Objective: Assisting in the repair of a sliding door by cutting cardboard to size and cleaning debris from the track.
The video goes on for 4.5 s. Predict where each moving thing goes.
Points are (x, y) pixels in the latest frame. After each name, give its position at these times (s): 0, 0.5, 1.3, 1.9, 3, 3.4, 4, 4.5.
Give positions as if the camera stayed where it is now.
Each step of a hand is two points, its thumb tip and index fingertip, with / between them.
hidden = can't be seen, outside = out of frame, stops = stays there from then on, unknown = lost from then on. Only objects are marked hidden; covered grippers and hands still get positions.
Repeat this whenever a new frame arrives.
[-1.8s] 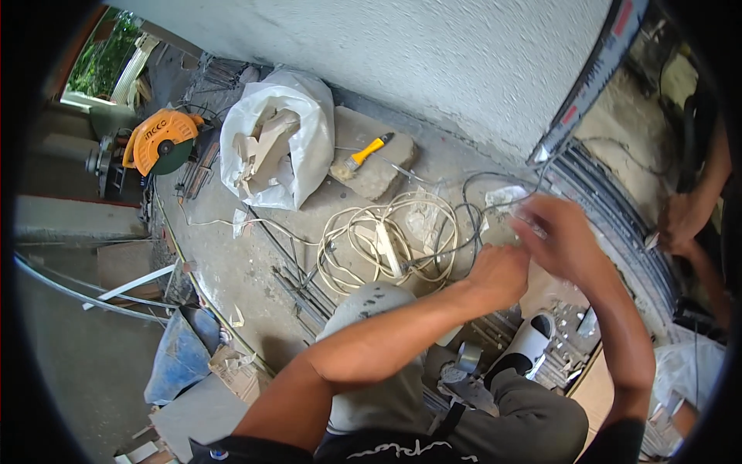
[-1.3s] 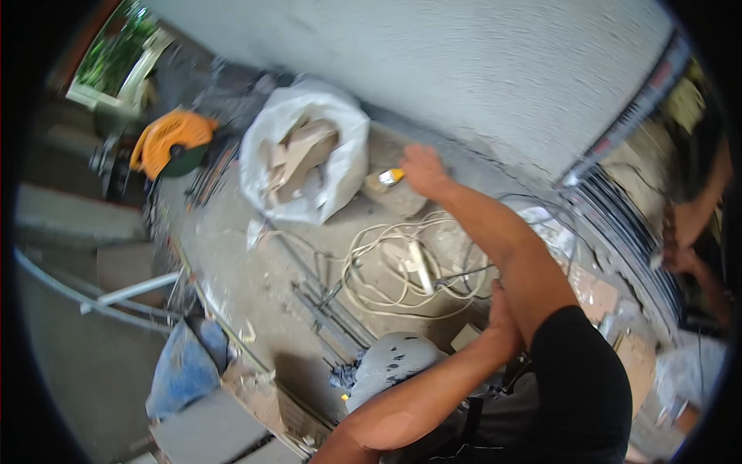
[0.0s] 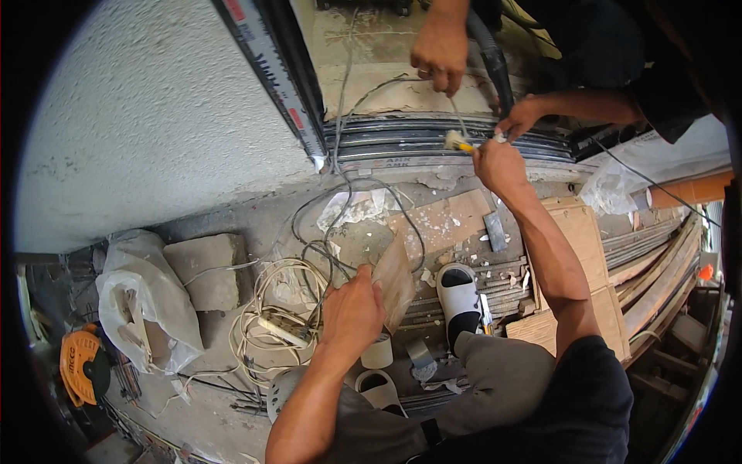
yellow-handled paintbrush: (466, 146) (476, 152) (428, 147) (433, 150) (485, 149) (409, 148) (436, 150) (418, 156)
right hand: (470, 154)/(479, 159) (479, 161)/(489, 169) (437, 161)/(446, 146) (442, 162)/(449, 156) (489, 155)/(494, 155) (418, 157)/(423, 155) (443, 158)/(450, 155) (425, 163)/(434, 161)

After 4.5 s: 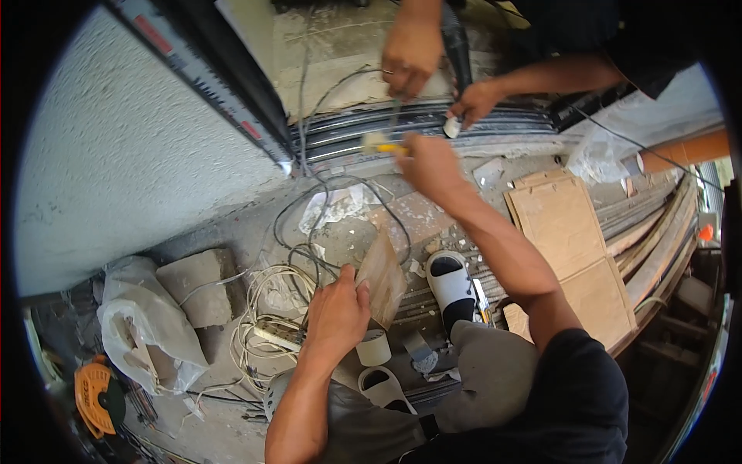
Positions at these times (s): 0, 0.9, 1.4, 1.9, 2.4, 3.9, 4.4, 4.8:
yellow-handled paintbrush: (390, 147) (394, 140) (414, 119) (430, 129) (425, 132) (563, 160) (538, 132) (533, 130)
left hand: (363, 284)/(350, 280) (363, 282)/(350, 274) (357, 281)/(344, 277) (361, 281)/(349, 274) (359, 280)/(346, 273) (354, 277)/(343, 270) (342, 286)/(330, 285) (346, 286)/(332, 280)
right hand: (397, 154)/(406, 151) (396, 151)/(405, 143) (415, 132)/(425, 126) (425, 129)/(436, 131) (418, 131)/(429, 131) (561, 166)/(565, 162) (540, 132)/(540, 136) (536, 133)/(536, 134)

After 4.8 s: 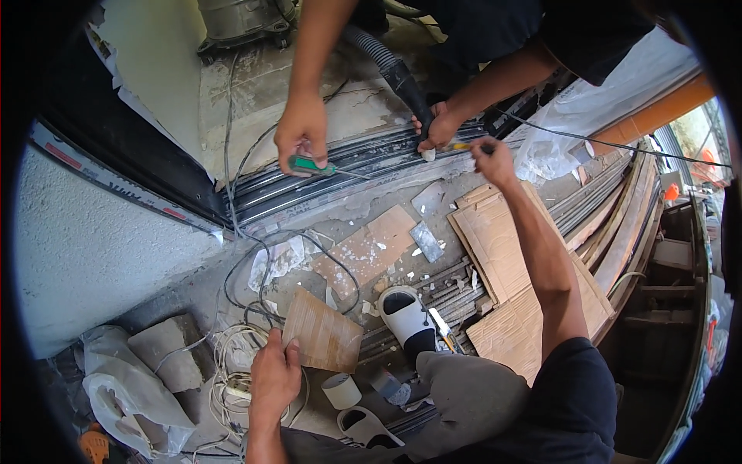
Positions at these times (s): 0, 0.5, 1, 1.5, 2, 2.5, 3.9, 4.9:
yellow-handled paintbrush: (467, 146) (486, 134) (492, 132) (492, 126) (444, 133) (449, 131) (431, 147) (417, 145)
left hand: (293, 344)/(281, 339) (296, 346)/(287, 343) (295, 345)/(286, 343) (289, 344)/(280, 342) (291, 343)/(280, 340) (297, 345)/(287, 344) (297, 349)/(287, 350) (298, 350)/(289, 353)
right hand: (470, 149)/(471, 149) (483, 134)/(487, 135) (488, 137)/(493, 136) (491, 128)/(496, 125) (439, 136)/(441, 133) (446, 133)/(448, 134) (430, 152)/(430, 149) (413, 143)/(418, 140)

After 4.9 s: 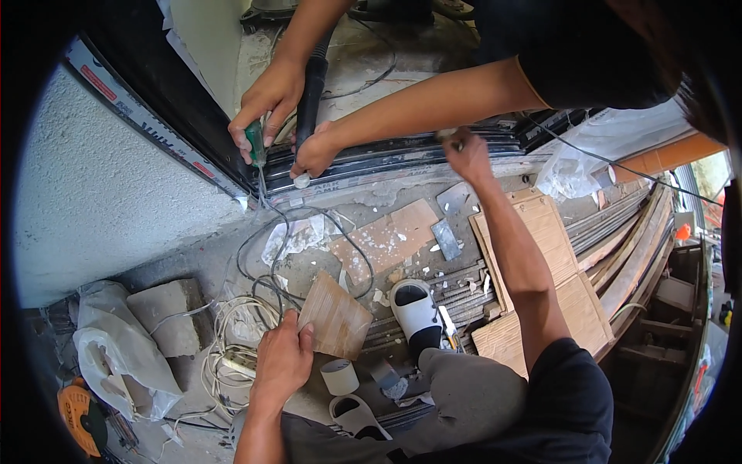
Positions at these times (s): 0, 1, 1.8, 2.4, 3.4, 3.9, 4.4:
taped cardboard strip: (334, 317) (334, 316) (331, 318) (320, 300) (406, 261) (472, 178) (472, 149)
yellow-handled paintbrush: (452, 140) (420, 145) (429, 163) (473, 256) (474, 296) (474, 313) (474, 313)
left hand: (308, 327)/(297, 330) (309, 329)/(299, 327) (308, 333)/(298, 331) (291, 316)/(286, 322) (331, 309)/(319, 299) (322, 322)/(309, 326) (319, 324)/(307, 326)
right hand: (449, 139)/(453, 136) (416, 149)/(419, 146) (424, 169)/(424, 168) (481, 248)/(480, 253) (447, 282)/(438, 295) (500, 198)/(493, 203) (498, 163)/(490, 165)

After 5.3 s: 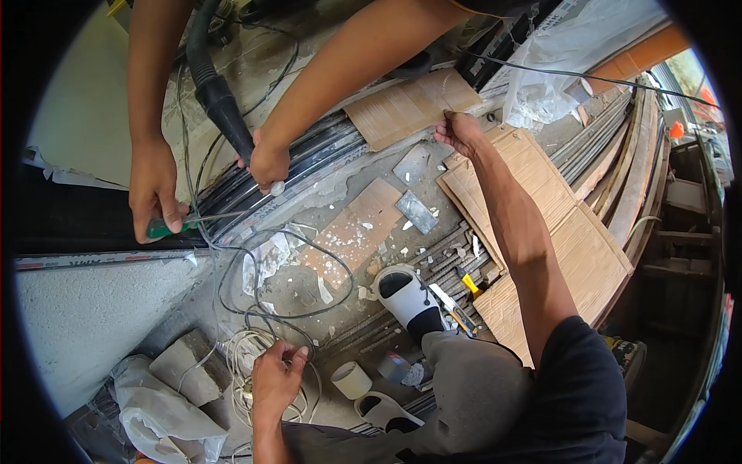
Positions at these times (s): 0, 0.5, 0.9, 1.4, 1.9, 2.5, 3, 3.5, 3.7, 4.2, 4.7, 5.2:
taped cardboard strip: (412, 109) (433, 165) (331, 283) (310, 306) (303, 276) (334, 286) stops
yellow and black utility knife: (452, 307) (452, 307) (452, 307) (452, 307) (462, 291) (362, 267) (337, 266) stops
left hand: (302, 352)/(294, 354) (315, 351)/(294, 338) (292, 326)/(288, 323) (275, 302)/(267, 295) (281, 264)/(275, 258) (312, 264)/(307, 258) (303, 248)/(293, 244) (305, 246)/(305, 246) (303, 246)/(304, 245) (306, 247)/(306, 244) (307, 244)/(307, 244) (307, 251)/(310, 245)
right hand: (445, 111)/(437, 117) (480, 173)/(468, 181) (429, 295)/(433, 295) (457, 319)/(466, 307) (461, 292)/(474, 288) (376, 274)/(381, 262) (358, 278)/(357, 251) (354, 277)/(343, 245) (357, 278)/(345, 245) stops

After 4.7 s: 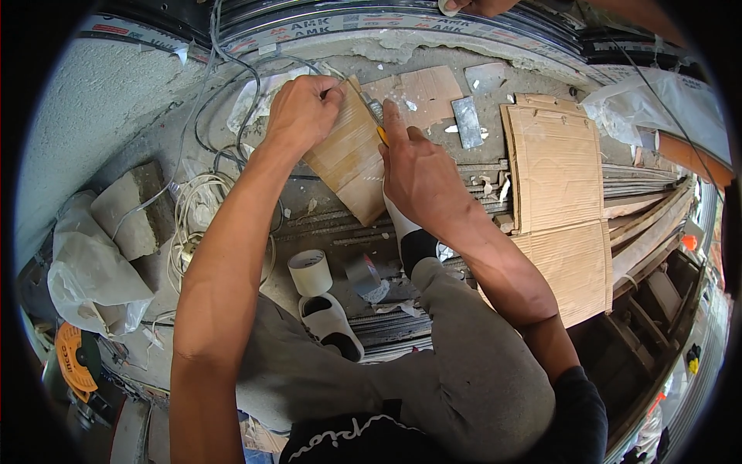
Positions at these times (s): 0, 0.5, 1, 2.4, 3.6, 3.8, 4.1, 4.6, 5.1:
yellow and black utility knife: (378, 126) (373, 127) (366, 130) (370, 133) (371, 124) (371, 144) (374, 147) (382, 142) (378, 131)
left hand: (340, 88)/(336, 89) (336, 95)/(340, 92) (336, 96)/(342, 94) (333, 93)/(330, 94) (338, 106)/(336, 101) (335, 106)/(332, 101) stops
right hand: (395, 156)/(398, 108) (392, 153)/(395, 110) (394, 152)/(395, 109) (381, 153)/(394, 144) (385, 148)/(389, 132) (392, 162)/(396, 143) (390, 163)/(396, 144) (387, 162)/(391, 142) (381, 155)/(382, 135)

